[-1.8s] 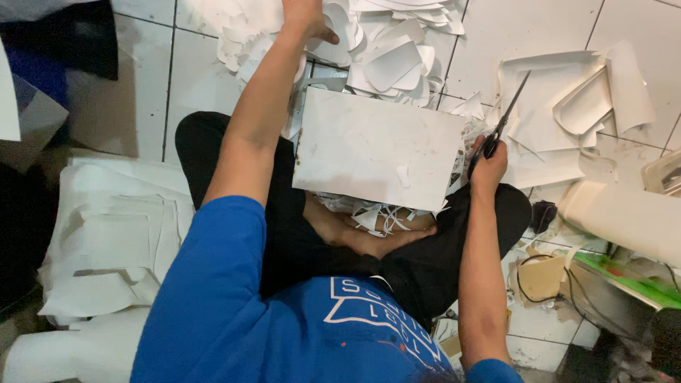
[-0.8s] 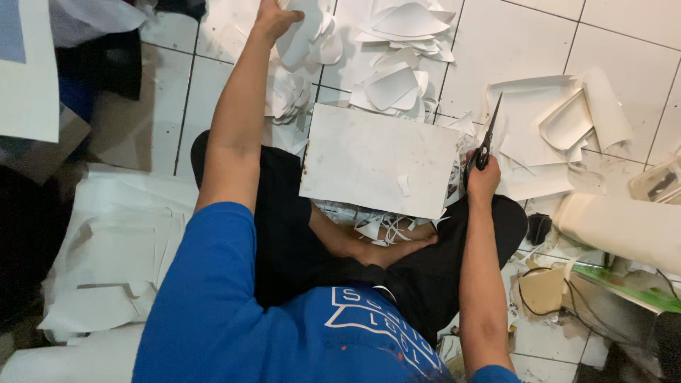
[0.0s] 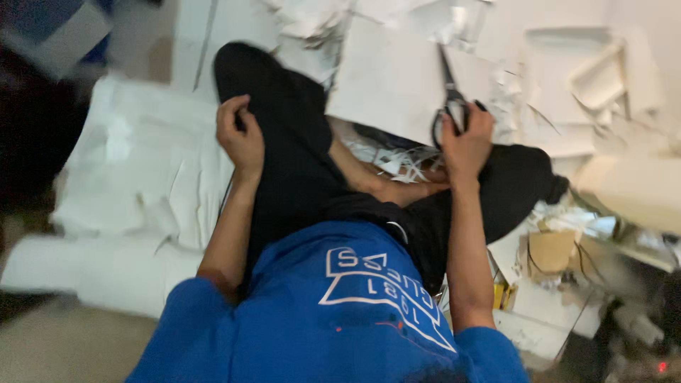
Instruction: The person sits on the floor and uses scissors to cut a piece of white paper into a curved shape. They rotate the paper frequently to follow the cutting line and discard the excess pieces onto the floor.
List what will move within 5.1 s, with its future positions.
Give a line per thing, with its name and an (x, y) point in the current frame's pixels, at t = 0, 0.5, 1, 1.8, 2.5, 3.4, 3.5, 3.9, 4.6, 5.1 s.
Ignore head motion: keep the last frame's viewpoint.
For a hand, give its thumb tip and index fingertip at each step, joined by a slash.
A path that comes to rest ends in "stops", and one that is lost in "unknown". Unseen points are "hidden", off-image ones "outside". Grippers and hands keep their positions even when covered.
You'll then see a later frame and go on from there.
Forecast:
black scissors: (452, 98) (449, 108) (450, 95) (445, 103) (455, 100) (479, 92) (491, 86) (513, 97) (535, 145) (558, 114)
white paper piece with traced outline: hidden hidden hidden (166, 194) (176, 181) (373, 50) (339, 28) (391, 47) (454, 71) (429, 70)
bunch of white paper sheets: hidden hidden hidden hidden (181, 208) (421, 112) (451, 95) (450, 86) (484, 125) (442, 37)
left hand: (243, 117)/(248, 106) (193, 192)/(147, 182) (163, 201)/(82, 230) (156, 218)/(139, 206) (139, 175)/(129, 163) (363, 64)/(390, 55) (318, 46)/(358, 33) unknown
right hand: (446, 122)/(469, 110) (444, 128)/(465, 124) (446, 118)/(468, 113) (441, 122)/(464, 114) (450, 114)/(475, 108) (429, 112)/(454, 85) (435, 103)/(454, 76) (473, 107)/(506, 115) (525, 133)/(515, 129) (518, 128)/(539, 137)

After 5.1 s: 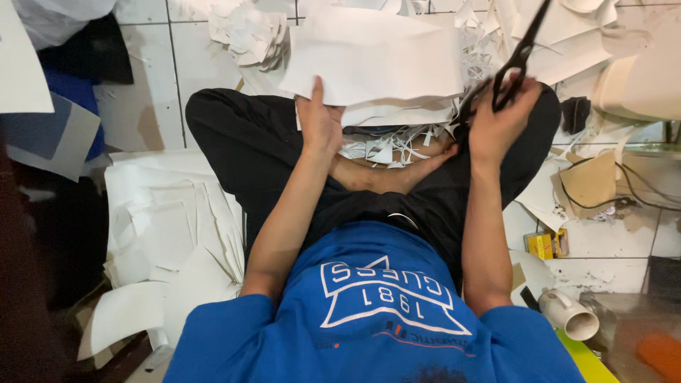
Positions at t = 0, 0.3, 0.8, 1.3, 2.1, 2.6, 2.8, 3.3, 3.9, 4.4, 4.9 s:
black scissors: (519, 55) (450, 136) (469, 115) (425, 206) (423, 207) (418, 201) (413, 194) (423, 177) (475, 170) stops
white paper piece with traced outline: (372, 59) (383, 76) (391, 119) (386, 104) (401, 124) (391, 142) (379, 144) (340, 152) (283, 125) (259, 133) (267, 132)
curled white paper offcut: hidden hidden hidden hidden hidden hidden hidden (425, 74) (411, 50) stops
left hand: (319, 78)/(315, 70) (345, 101)/(346, 82) (383, 162)/(385, 105) (385, 118)/(405, 35) (397, 140)/(434, 83) (389, 167)/(439, 103) (387, 165)/(433, 103) (371, 141)/(399, 57) (271, 93)/(265, 76) (243, 101)/(234, 86) (252, 100)/(243, 86)
right hand: (483, 84)/(508, 85) (453, 157)/(431, 149) (419, 147)/(446, 128) (421, 238)/(410, 197) (425, 252)/(422, 239) (420, 245)/(413, 235) (424, 245)/(416, 233) (422, 224)/(428, 217) (464, 213)/(493, 197) (481, 282)/(464, 269) (475, 271)/(456, 260)

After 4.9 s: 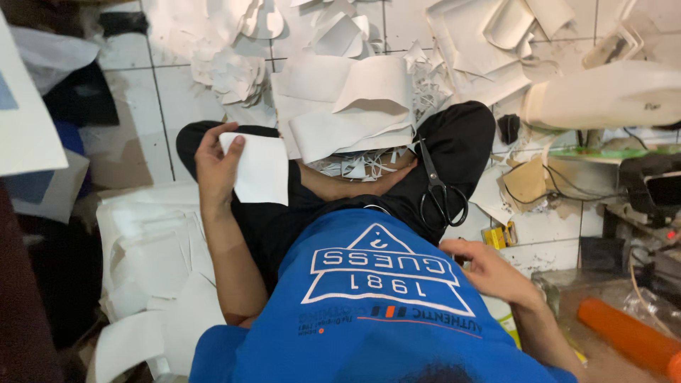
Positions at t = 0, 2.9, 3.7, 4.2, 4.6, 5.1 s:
black scissors: (435, 184) (435, 184) (435, 187) (445, 197) (432, 203) (437, 177)
white paper piece with traced outline: (259, 168) (225, 183) (255, 161) (316, 155) (335, 180) (356, 188)
left hand: (244, 143)/(235, 131) (200, 167)/(193, 159) (255, 152)/(241, 137) (332, 164)/(320, 140) (342, 190)/(335, 171) (346, 213)/(310, 156)
right hand: (437, 269)/(423, 262) outside (409, 212)/(433, 201) (432, 214)/(442, 211) (430, 234)/(408, 206) (390, 200)/(411, 182)

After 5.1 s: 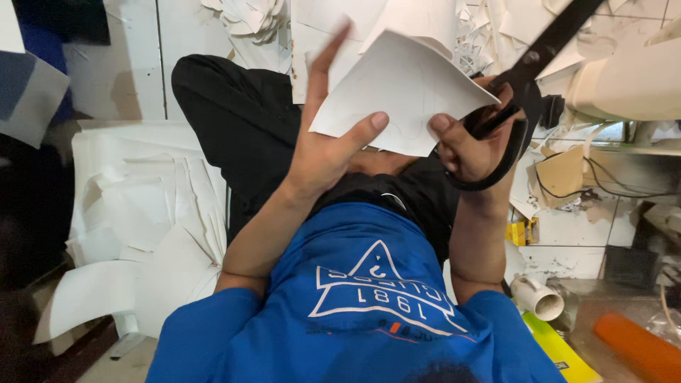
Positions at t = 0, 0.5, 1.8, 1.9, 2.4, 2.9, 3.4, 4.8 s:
black scissors: (518, 80) (505, 68) (427, 163) (428, 161) (438, 154) (436, 150) (434, 162) (430, 166)
white paper piece with traced outline: (399, 96) (411, 94) (408, 93) (408, 94) (422, 93) (409, 70) (407, 76) (406, 98)
left hand: (384, 120)/(346, 38) (401, 126)/(411, 92) (421, 137)/(401, 106) (422, 140)/(402, 111) (427, 134)/(413, 101) (416, 125)/(394, 77) (409, 122)/(393, 69) (379, 132)/(425, 23)
right hand: (441, 119)/(468, 103) (477, 92)/(479, 67) (415, 214)/(397, 196) (417, 216)/(396, 197) (407, 194)/(407, 189) (429, 213)/(406, 191) (433, 221)/(404, 188) (434, 229)/(416, 211)

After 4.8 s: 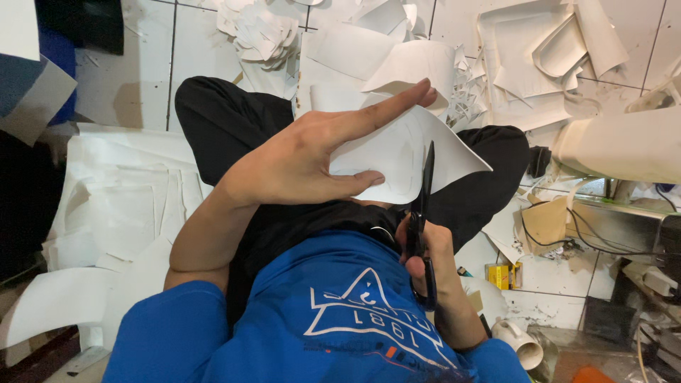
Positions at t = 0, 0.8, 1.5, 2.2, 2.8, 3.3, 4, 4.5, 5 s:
black scissors: (419, 211) (418, 211) (428, 201) (413, 188) (415, 204) (414, 202) (410, 212) stops
white paper piece with traced outline: (399, 154) (387, 169) (399, 130) (382, 146) (374, 137) (383, 152) (372, 142) (376, 154) (378, 172)
left hand: (372, 180)/(421, 94) (376, 199)/(423, 100) (339, 103)/(309, 18) (405, 150)/(392, 152) (394, 149)/(384, 142) (387, 140)/(385, 153) (382, 121)/(365, 128) (390, 134)/(363, 142) (397, 154)/(374, 156)
right hand: (417, 275)/(402, 252) (418, 271)/(400, 246) (429, 264)/(402, 246) (390, 240)/(372, 205) (409, 271)/(390, 245) (412, 270)/(388, 237) (415, 266)/(404, 250) (414, 262)/(402, 247) (419, 263)/(406, 249)

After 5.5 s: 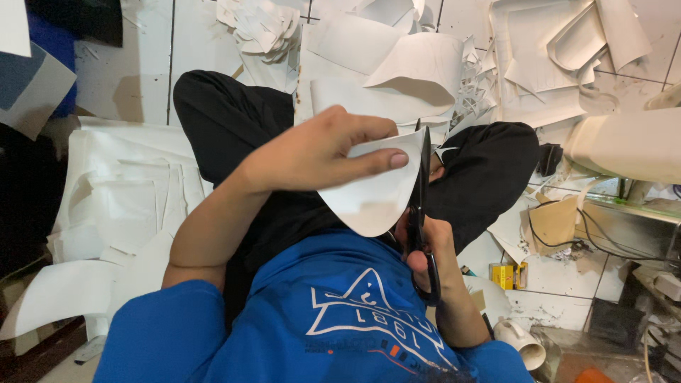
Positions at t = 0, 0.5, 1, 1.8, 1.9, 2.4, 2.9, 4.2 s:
black scissors: (418, 207) (434, 189) (410, 181) (416, 196) (416, 200) (417, 210) (416, 202) (457, 181)
white paper piece with traced outline: (378, 183) (440, 126) (373, 138) (369, 123) (368, 121) (371, 121) (387, 139) (389, 40)
left hand: (403, 165)/(382, 172) (414, 144)/(402, 121) (410, 147)/(379, 122) (393, 146)/(387, 127) (385, 151)/(385, 131) (385, 133)/(362, 147) (398, 150)/(377, 162) (362, 95)/(361, 52)
right hand: (422, 270)/(409, 254) (448, 259)/(390, 228) (403, 250)/(382, 197) (410, 268)/(392, 226) (415, 268)/(395, 231) (415, 265)/(413, 248) (410, 254)/(404, 237) (449, 232)/(421, 180)

